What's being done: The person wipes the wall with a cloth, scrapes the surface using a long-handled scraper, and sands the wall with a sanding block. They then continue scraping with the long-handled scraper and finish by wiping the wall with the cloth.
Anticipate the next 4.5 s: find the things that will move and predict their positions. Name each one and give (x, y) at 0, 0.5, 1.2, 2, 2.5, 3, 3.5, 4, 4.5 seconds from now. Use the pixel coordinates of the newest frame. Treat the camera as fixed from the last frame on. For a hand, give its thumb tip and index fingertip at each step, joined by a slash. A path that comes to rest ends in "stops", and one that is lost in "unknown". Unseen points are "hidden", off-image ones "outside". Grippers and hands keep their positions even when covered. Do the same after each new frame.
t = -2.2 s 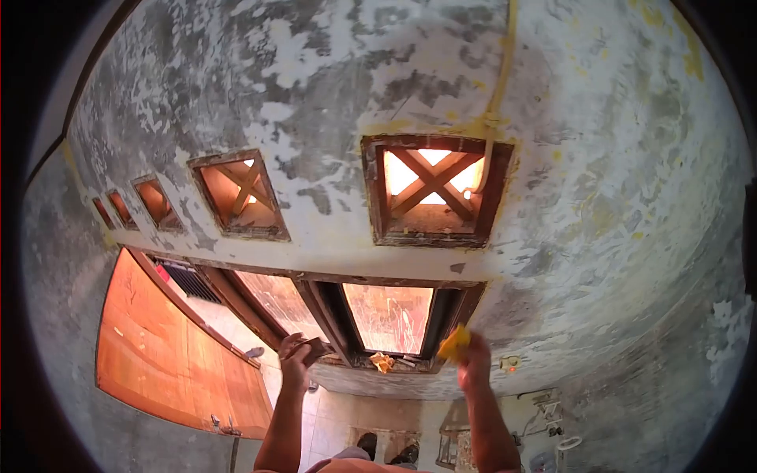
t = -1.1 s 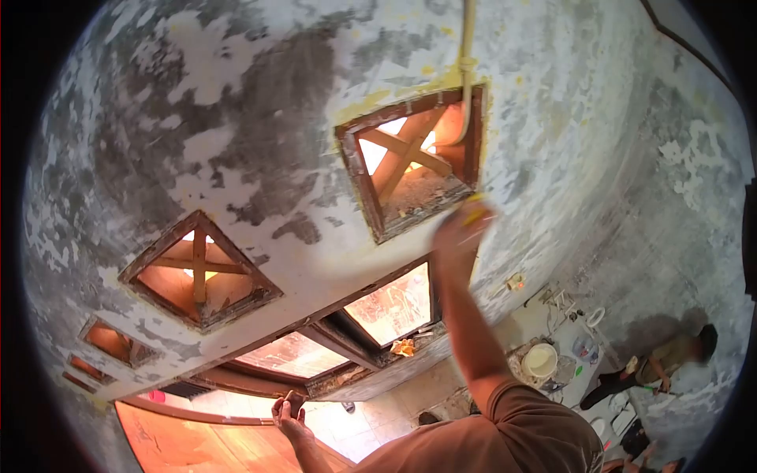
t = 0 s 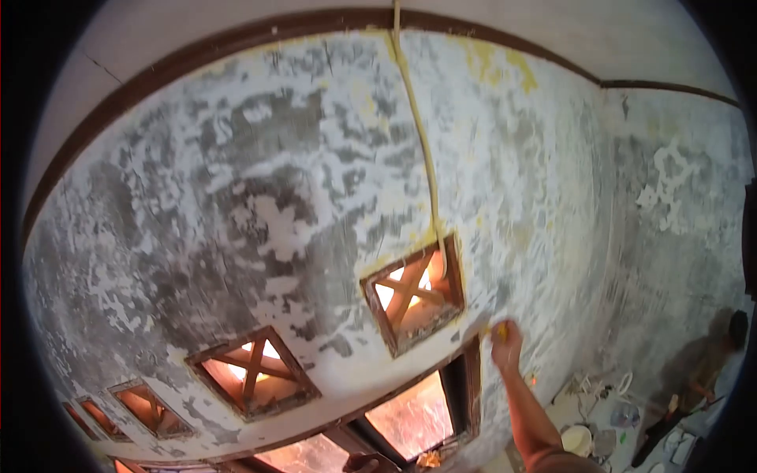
yellow cloth: (498, 330) hidden hidden (324, 459) (331, 397) stops
dark brown sanding block: (361, 464) (444, 408) (461, 394) (436, 352) (442, 340) (478, 309) (483, 309) (448, 345) (398, 374)
left hand: (373, 459)/(376, 455) (461, 408)/(441, 395) (465, 408)/(464, 402) (309, 455)/(305, 448) (324, 399)/(322, 387) (325, 403)/(323, 393) stops
right hand: (494, 327)/(495, 330) (459, 396)/(443, 405) (475, 384)/(462, 391) (408, 362)/(445, 332) (418, 343)/(456, 322) (442, 321)/(474, 309) (445, 319)/(485, 312) (423, 346)/(463, 334) (392, 367)/(429, 343)

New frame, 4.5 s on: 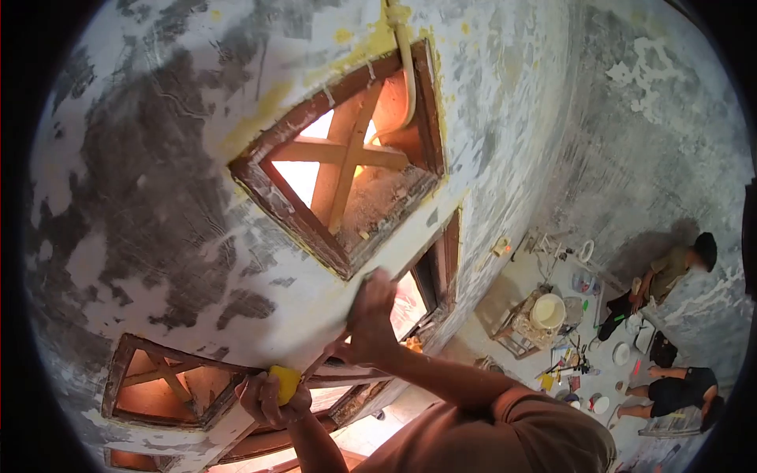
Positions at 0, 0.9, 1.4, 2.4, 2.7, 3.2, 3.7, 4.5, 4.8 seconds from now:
dark brown sanding block: (361, 302) (356, 300) (406, 248) (415, 224) (440, 204) (394, 247) (395, 243) (405, 234) (400, 242)
right hand: (347, 290)/(398, 241) (329, 324)/(371, 262) (361, 271)/(417, 223) (371, 237)/(437, 199) (372, 240)/(446, 201) (341, 292)/(407, 230) (340, 289)/(410, 224) (337, 291)/(407, 228) (339, 286)/(415, 223)

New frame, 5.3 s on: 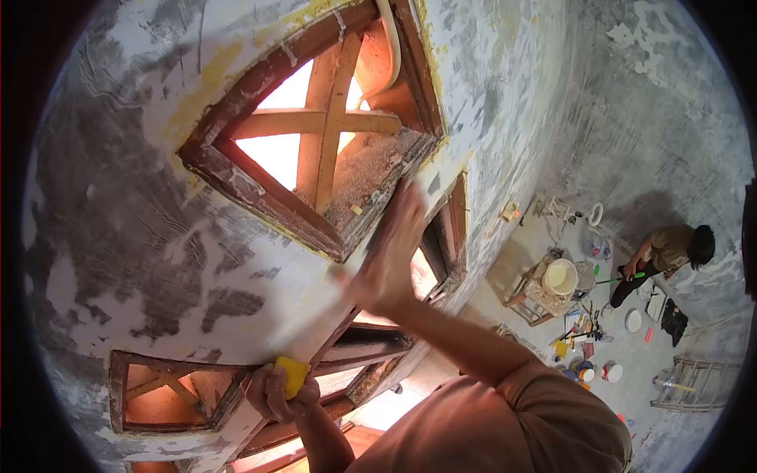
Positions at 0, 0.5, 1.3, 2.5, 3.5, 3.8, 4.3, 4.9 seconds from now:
dark brown sanding block: (389, 219) (390, 223) (360, 265) (398, 248) (432, 219) (416, 226) (424, 219) (451, 193)
right hand: (325, 285)/(402, 197) (330, 278)/(409, 194) (318, 301)/(385, 217) (354, 279)/(418, 218) (389, 233)/(454, 196) (377, 239)/(447, 195) (384, 236)/(449, 192) (397, 216)/(461, 184)

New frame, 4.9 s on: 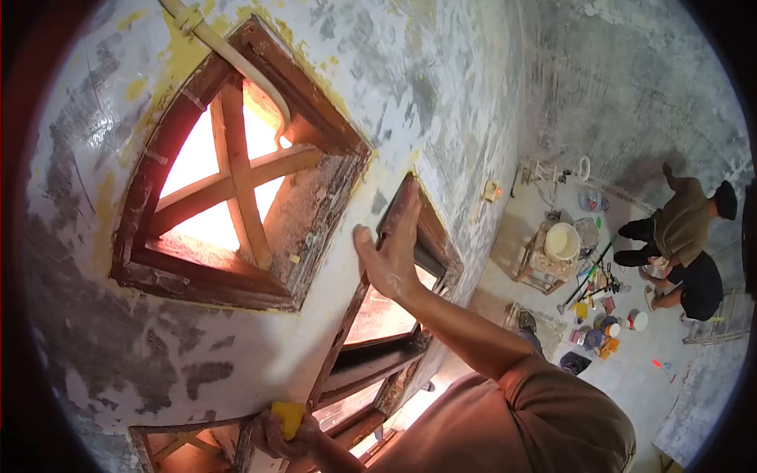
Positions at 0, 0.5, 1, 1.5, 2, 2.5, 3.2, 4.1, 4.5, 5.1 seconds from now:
yellow cloth: (287, 417) (288, 417) (287, 414) (286, 410) (287, 409) (343, 454) outside (423, 409) (368, 437) (384, 200)
dark brown sanding block: (396, 207) (391, 215) (392, 215) (399, 217) (397, 208) (384, 137) (327, 346) (379, 321) hidden hidden
left hand: (288, 420)/(270, 418) (286, 421)/(269, 416) (283, 424)/(268, 410) (282, 420)/(265, 404) (281, 416)/(266, 403) (320, 452)/(323, 445) outside (407, 418)/(408, 409) (354, 440)/(352, 433) (396, 207)/(369, 201)
right hand: (343, 248)/(409, 192) (345, 250)/(411, 192) (345, 249)/(407, 194) (346, 247)/(412, 202) (341, 240)/(401, 194) (322, 185)/(388, 121) (319, 372)/(320, 319) (402, 349)/(358, 318) (560, 231)/(543, 221) (531, 238)/(515, 232)

